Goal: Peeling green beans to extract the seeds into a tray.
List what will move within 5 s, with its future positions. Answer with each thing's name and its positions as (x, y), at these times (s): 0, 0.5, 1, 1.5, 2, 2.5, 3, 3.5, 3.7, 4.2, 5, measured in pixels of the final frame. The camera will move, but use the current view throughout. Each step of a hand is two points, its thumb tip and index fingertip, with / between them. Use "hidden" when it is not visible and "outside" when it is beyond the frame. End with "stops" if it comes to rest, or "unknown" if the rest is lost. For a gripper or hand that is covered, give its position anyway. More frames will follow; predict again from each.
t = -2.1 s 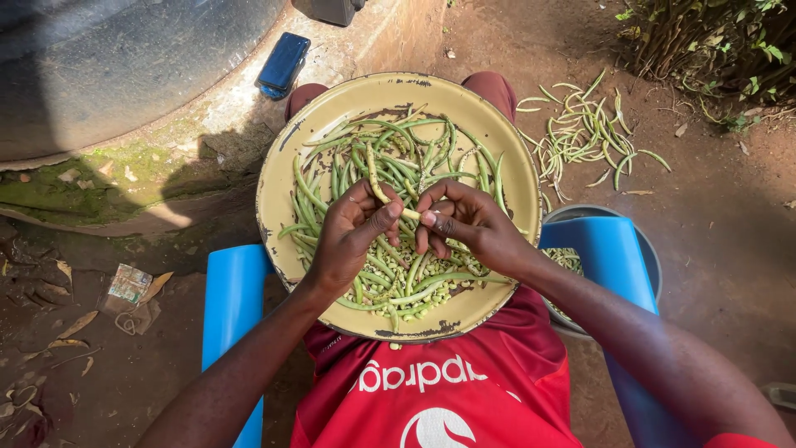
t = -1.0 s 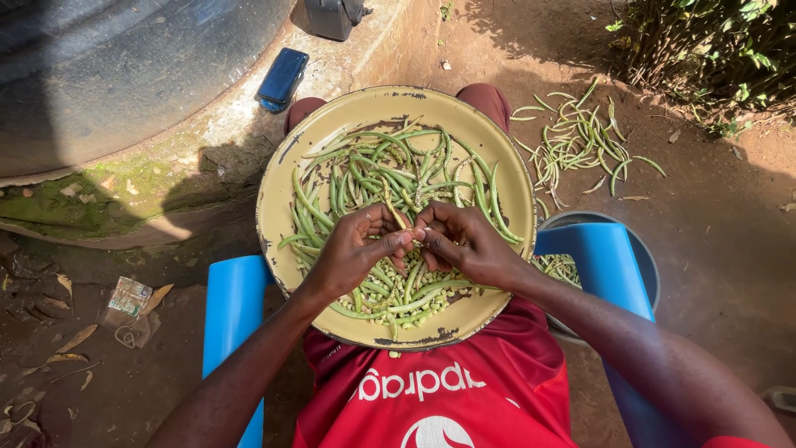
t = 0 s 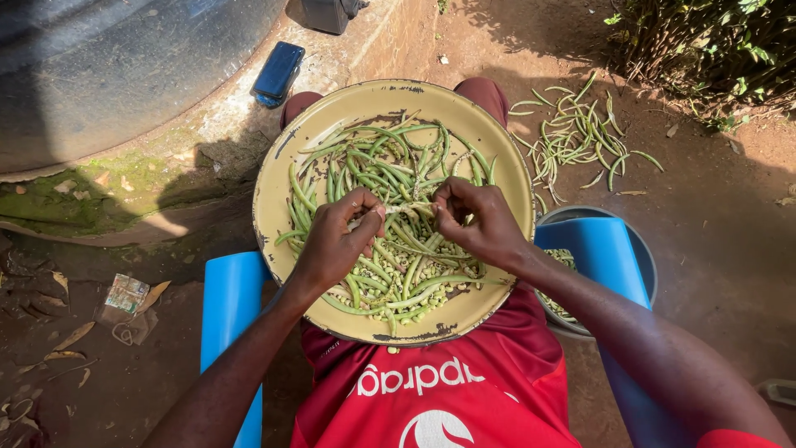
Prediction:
pale green bean pod: (405, 209) (410, 220) (406, 217) (402, 223) (405, 224) (405, 225) (393, 201) (396, 197) (403, 203) (397, 221) (412, 213)
strip of bean husk: hidden hidden hidden hidden hidden hidden hidden (530, 123) (530, 144) hidden hidden
left hand: (382, 212)/(382, 221) (398, 224)/(398, 225) (395, 217)/(398, 218) (385, 209)/(391, 207) (400, 226)/(406, 216) (398, 223)/(400, 218) (359, 195)/(359, 192) (376, 208)/(376, 200) (389, 222)/(388, 214) (390, 219)/(393, 214) (390, 229)/(388, 221)
right hand: (436, 209)/(442, 210) (418, 231)/(420, 207) (434, 223)/(430, 216) (417, 238)/(425, 226) (422, 225)/(426, 214) (416, 238)/(414, 231) (433, 214)/(429, 211) (533, 104)/(508, 109) (555, 112)/(516, 119) (601, 88)/(538, 96) (443, 213)/(435, 203)

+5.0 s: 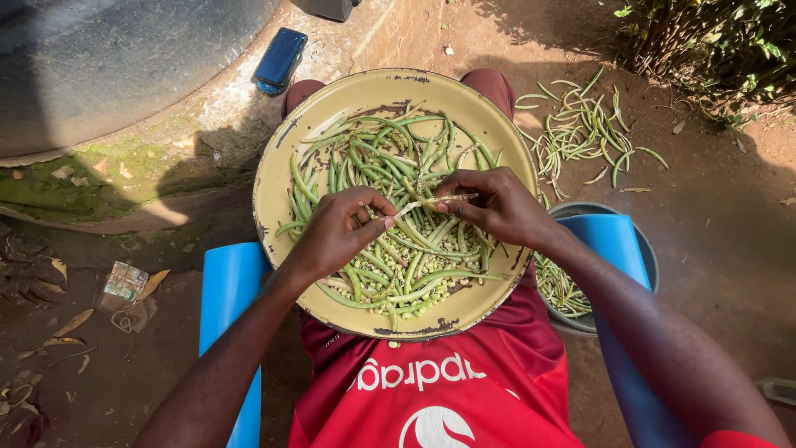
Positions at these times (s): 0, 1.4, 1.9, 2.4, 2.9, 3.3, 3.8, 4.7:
pale green bean pod: (413, 207) (406, 222) (404, 226) (405, 228) (404, 228) (402, 220) stops
left hand: (391, 222)/(389, 214) (395, 213)/(388, 209) (407, 226)/(403, 224) (406, 228)/(407, 229) (408, 229)/(409, 234) (405, 221)/(403, 219) (401, 222)/(404, 224) (408, 226)/(405, 224)
right hand: (446, 207)/(438, 196) (412, 234)/(406, 226) (414, 237)/(415, 221) (418, 235)/(420, 237) (419, 231)/(421, 227) (416, 214)/(415, 223) (424, 223)/(423, 228) (429, 204)/(421, 219)

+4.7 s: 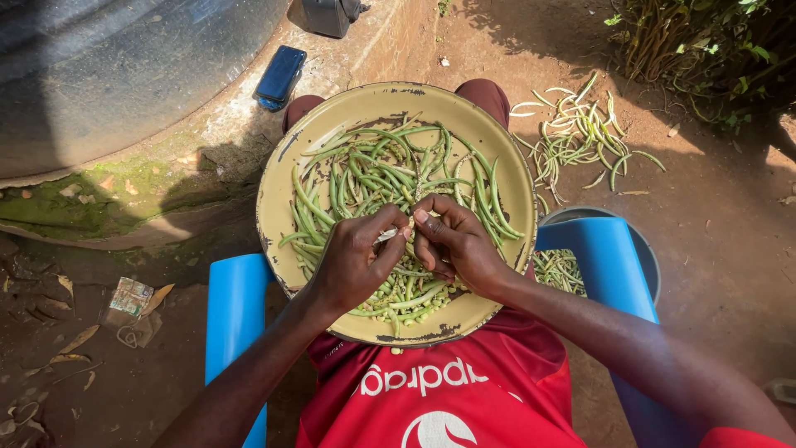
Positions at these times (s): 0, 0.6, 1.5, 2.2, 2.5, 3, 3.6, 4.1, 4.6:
pale green bean pod: (400, 229) (394, 221) (405, 238) (410, 248) (388, 223) (410, 247) (600, 52) hidden hidden
left hand: (405, 233)/(401, 231) (392, 222)/(390, 221) (404, 234)/(397, 233) (399, 234)/(396, 234) (371, 208)/(368, 208) (399, 235)/(394, 221) (384, 252)/(381, 218) (382, 249)/(380, 232) (418, 233)/(420, 215)
right hand: (424, 211)/(417, 226) (417, 231)/(421, 237) (427, 248)/(412, 226) (413, 240)/(412, 233) (424, 217)/(420, 217) (419, 245)/(412, 234) (641, 106)/(650, 76) (451, 238)/(442, 220) (425, 221)/(431, 209)

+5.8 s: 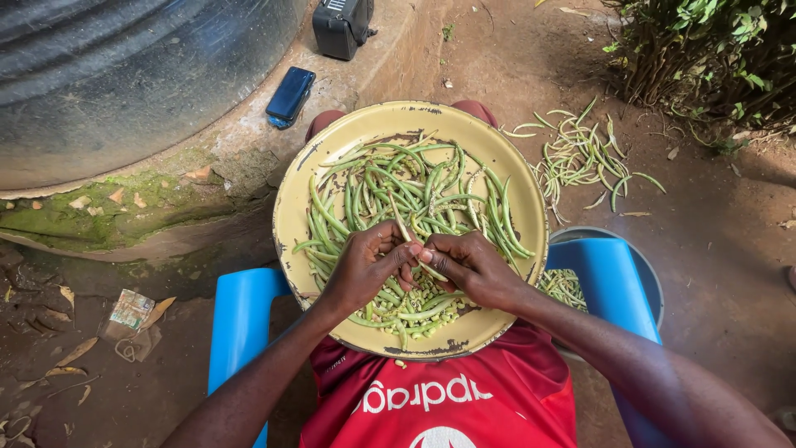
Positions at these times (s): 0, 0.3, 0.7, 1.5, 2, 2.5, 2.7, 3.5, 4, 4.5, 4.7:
pale green bean pod: (410, 241) (407, 237) (410, 240) (412, 243) (412, 250) (411, 260) (408, 249) (407, 239) (431, 239) (439, 251) (440, 255)
left hand: (414, 246)/(417, 250) (413, 246)/(416, 252) (416, 247)/(423, 251) (416, 254)/(419, 247) (420, 255)/(413, 248) (421, 263)/(416, 251) (416, 254)/(411, 248) (395, 233)/(388, 223) (410, 251)/(406, 229) (414, 259)/(414, 250) (415, 258)/(411, 249)
right hand: (420, 253)/(430, 272) (423, 259)/(427, 268) (427, 255)/(440, 275) (425, 259)/(426, 264) (424, 255)/(427, 257) (434, 258)/(428, 251) (437, 255)/(427, 240) (428, 252)/(434, 250) (442, 250)/(455, 239) (446, 260)/(452, 244) (432, 262)/(431, 243)

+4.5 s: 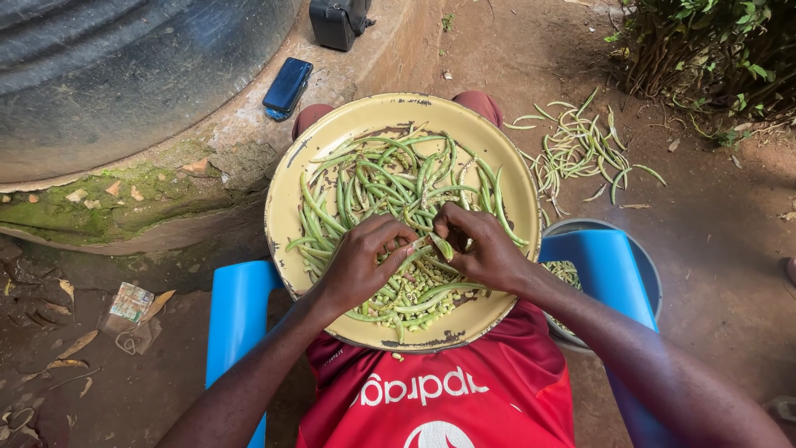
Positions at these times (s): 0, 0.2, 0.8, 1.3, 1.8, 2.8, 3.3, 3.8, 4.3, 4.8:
pale green bean pod: (435, 243) (436, 247) (406, 231) (549, 65) hidden hidden hidden hidden hidden hidden
left hand: (410, 251)/(410, 241) (411, 250)/(408, 240) (391, 237)/(386, 229) (404, 264)/(400, 243) (411, 275)/(401, 257) (405, 240)/(407, 236) (407, 244)/(411, 243) (412, 248)/(411, 245) (414, 244)/(410, 242) (415, 249)/(416, 240)
right hand: (443, 252)/(448, 235) (428, 254)/(427, 235) (433, 243)/(430, 224) (550, 133)/(576, 101) (444, 240)/(438, 222) (422, 259)/(421, 248) (426, 258)/(426, 253) (420, 259)/(417, 249) (421, 257)/(423, 243) (423, 254)/(427, 244)

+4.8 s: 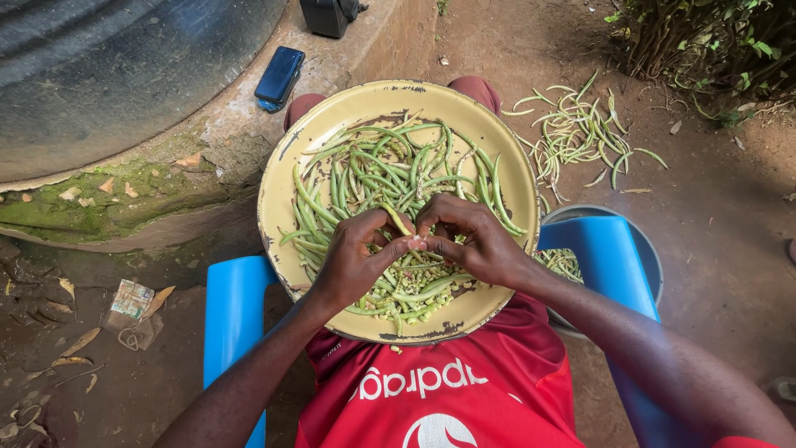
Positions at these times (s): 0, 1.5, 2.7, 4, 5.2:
yellow-green bean pod: (403, 228) (398, 225) (387, 243) (315, 268) (399, 240)
left hand: (411, 242)/(412, 233) (403, 233)/(398, 218) (375, 259)/(380, 243) (302, 281)/(297, 274) (391, 250)/(386, 238)
right hand: (419, 248)/(423, 237) (417, 251)/(423, 239) (406, 233)/(412, 227) (329, 268)/(324, 247) (416, 242)/(412, 239)

